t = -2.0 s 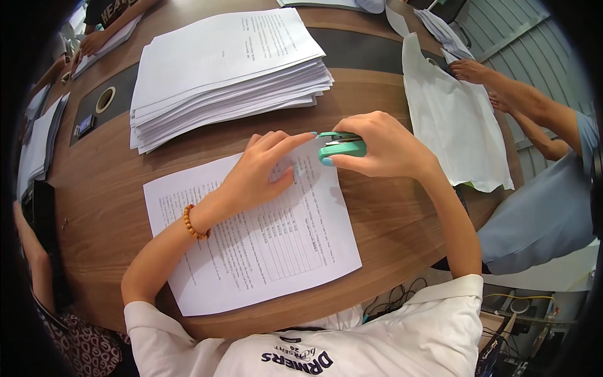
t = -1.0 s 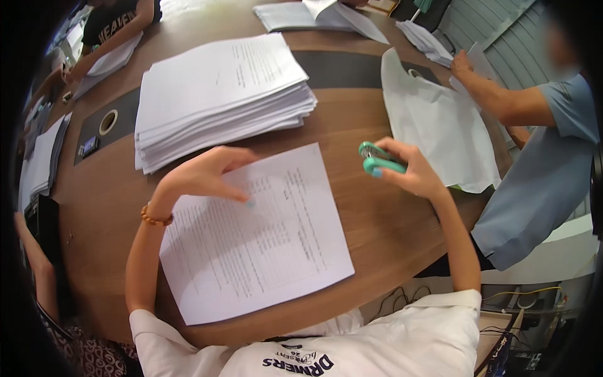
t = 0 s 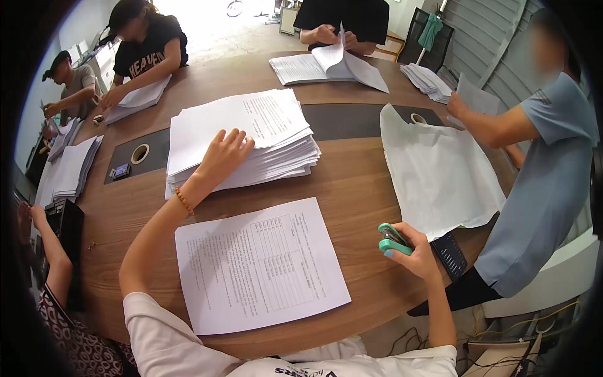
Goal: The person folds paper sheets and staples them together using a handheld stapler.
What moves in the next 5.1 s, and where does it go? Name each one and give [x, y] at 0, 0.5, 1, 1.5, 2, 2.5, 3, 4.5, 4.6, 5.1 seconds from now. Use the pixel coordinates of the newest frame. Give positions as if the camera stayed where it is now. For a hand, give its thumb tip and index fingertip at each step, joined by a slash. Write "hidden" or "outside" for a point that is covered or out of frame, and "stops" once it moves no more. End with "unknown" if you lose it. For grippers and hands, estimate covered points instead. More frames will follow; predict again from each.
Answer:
mint green stapler: [395, 241] [363, 220] [372, 221] stops
left hand: [240, 147]/[245, 141] [275, 192]/[269, 169] [288, 226]/[293, 199] [288, 227]/[294, 200] [290, 232]/[295, 200] [289, 236]/[282, 228] [287, 235]/[290, 223] [282, 237]/[290, 232] [283, 237]/[291, 233] [283, 236]/[294, 227]
right hand: [383, 252]/[385, 234] [352, 227]/[367, 204] [313, 228]/[322, 204] [314, 226]/[322, 206] [312, 233]/[316, 207] [314, 237]/[317, 208] stops

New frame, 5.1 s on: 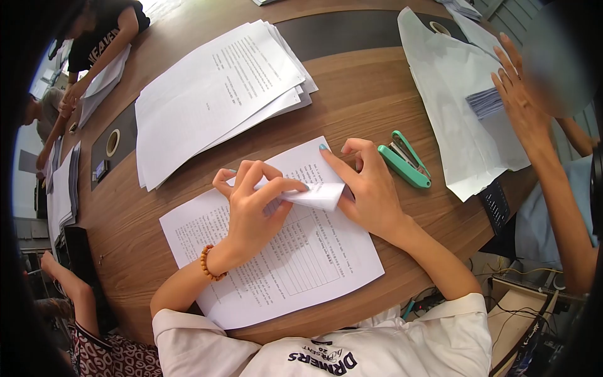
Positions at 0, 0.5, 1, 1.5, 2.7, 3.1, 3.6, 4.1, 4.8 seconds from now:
mint green stapler: [405, 162] [405, 162] [405, 162] [405, 162] [376, 156] [351, 143] [344, 143] [345, 144] [401, 174]
set of printed sheets: [275, 247] [274, 245] [273, 243] [275, 246] [269, 245] [267, 246] [265, 245] [268, 247] [266, 261]
left hand: [288, 199]/[298, 189] [287, 200]/[294, 188] [289, 193]/[293, 157] [291, 191]/[295, 141] [284, 173]/[295, 147] [286, 171]/[298, 150] [287, 171]/[297, 148] [285, 174]/[293, 144] [229, 236]/[245, 203]
right hand: [332, 191]/[330, 152] [330, 192]/[329, 162] [332, 188]/[328, 163] [331, 167]/[330, 134] [369, 132]/[358, 139] [339, 168]/[347, 138] [328, 166]/[342, 142] [334, 161]/[341, 138] [403, 168]/[388, 164]

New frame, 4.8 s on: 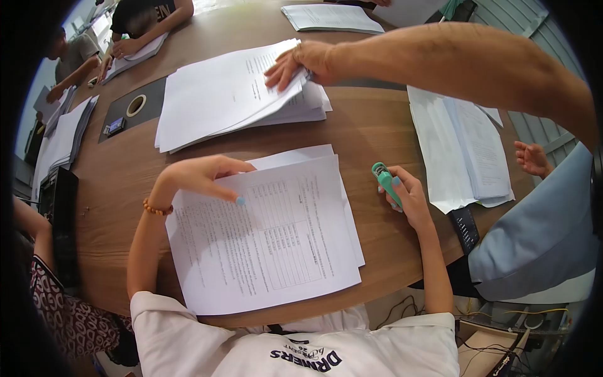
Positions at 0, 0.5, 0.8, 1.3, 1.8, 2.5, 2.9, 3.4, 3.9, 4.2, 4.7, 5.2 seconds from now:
set of printed sheets: [264, 236] [186, 72] [233, 37] [245, 84] [248, 92] stops
left hand: [236, 206]/[255, 183] [133, 45]/[139, 14] [222, 59]/[244, 43] [244, 118]/[255, 101] [297, 176]/[303, 148] [294, 192]/[304, 149] [294, 192]/[304, 151] [290, 195]/[292, 177] [292, 191]/[294, 164] [293, 191]/[294, 176] [289, 195]/[297, 177] [294, 193]/[298, 170]
right hand: [390, 175]/[378, 175] [392, 179]/[380, 176] [388, 181]/[379, 178] [371, 184]/[387, 167] [325, 188]/[338, 157] [323, 192]/[336, 157] [325, 193]/[330, 163] [324, 191]/[333, 158] [325, 189]/[333, 155] [326, 190]/[332, 159] [328, 187]/[333, 154] [326, 186]/[331, 154]

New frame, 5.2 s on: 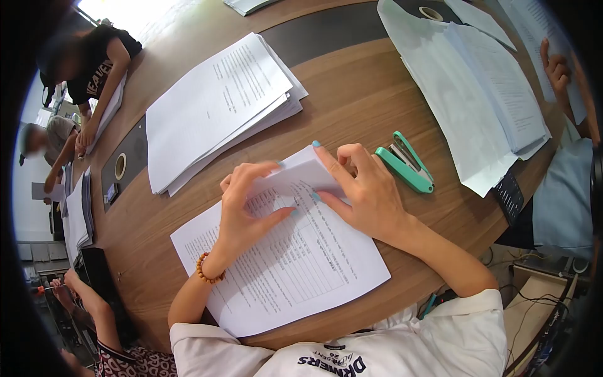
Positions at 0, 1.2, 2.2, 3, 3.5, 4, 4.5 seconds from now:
mint green stapler: [406, 165] [406, 165] [406, 165] [402, 150] [338, 146] [326, 147] [335, 137]
set of printed sheets: [281, 249] [281, 251] [279, 254] [273, 257] [260, 264] stops
left hand: [291, 214]/[285, 190] [288, 213]/[287, 195] [280, 171]/[292, 141] [285, 172]/[295, 144] [289, 173]/[296, 151] [290, 173]/[297, 151] [278, 180]/[275, 148]
right hand: [325, 195]/[317, 159] [329, 195]/[321, 164] [326, 178]/[321, 148] [391, 162]/[406, 136] [327, 174]/[333, 144] [314, 173]/[334, 149] [324, 165]/[336, 138]

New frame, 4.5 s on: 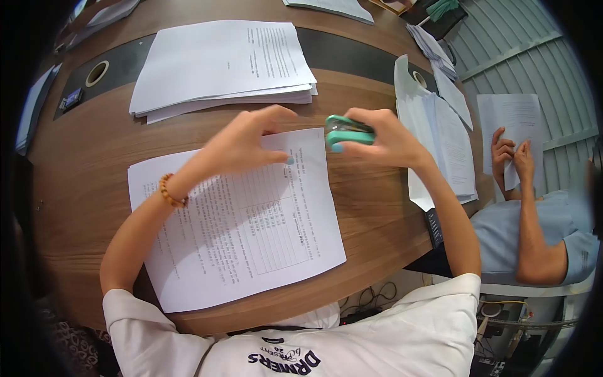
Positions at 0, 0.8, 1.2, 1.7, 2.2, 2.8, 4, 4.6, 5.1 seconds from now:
mint green stapler: [350, 132] [407, 180] [365, 174] [373, 178] stops
set of printed sheets: [243, 219] [230, 8] [231, 58] [234, 59] [234, 59] [234, 59] hidden hidden hidden
left hand: [286, 147]/[292, 121] [220, 34]/[234, 22] [232, 89]/[241, 69] [274, 166]/[292, 134] [275, 173]/[288, 142] [273, 168]/[287, 127] [270, 164]/[287, 160] [272, 161]/[284, 153] [267, 166]/[274, 161]
right hand: [337, 148]/[346, 134] [394, 189]/[400, 172] [355, 181]/[377, 158] [306, 179]/[322, 143] [306, 186]/[313, 161] [306, 182]/[317, 152] [309, 179]/[319, 148] stops

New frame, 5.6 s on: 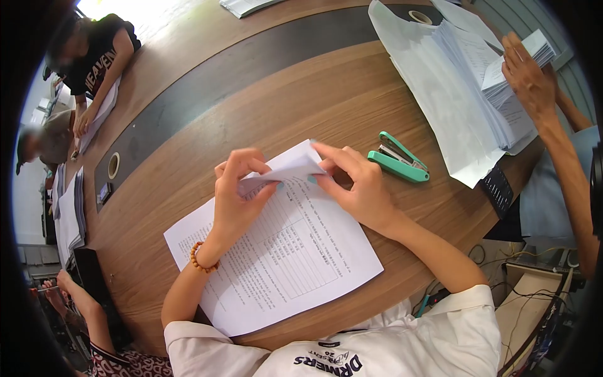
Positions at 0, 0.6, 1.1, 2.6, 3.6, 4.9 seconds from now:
mint green stapler: [399, 159] [399, 159] [394, 139] [342, 134] [326, 157] [329, 122]
left hand: [273, 184]/[271, 162] [274, 161]/[286, 145] [273, 166]/[284, 148] [277, 164]/[286, 150] stops
right hand: [318, 181]/[313, 154] [318, 170]/[313, 145] [382, 160]/[393, 136] [322, 169]/[337, 142] [305, 165]/[312, 148] [307, 150]/[310, 137]

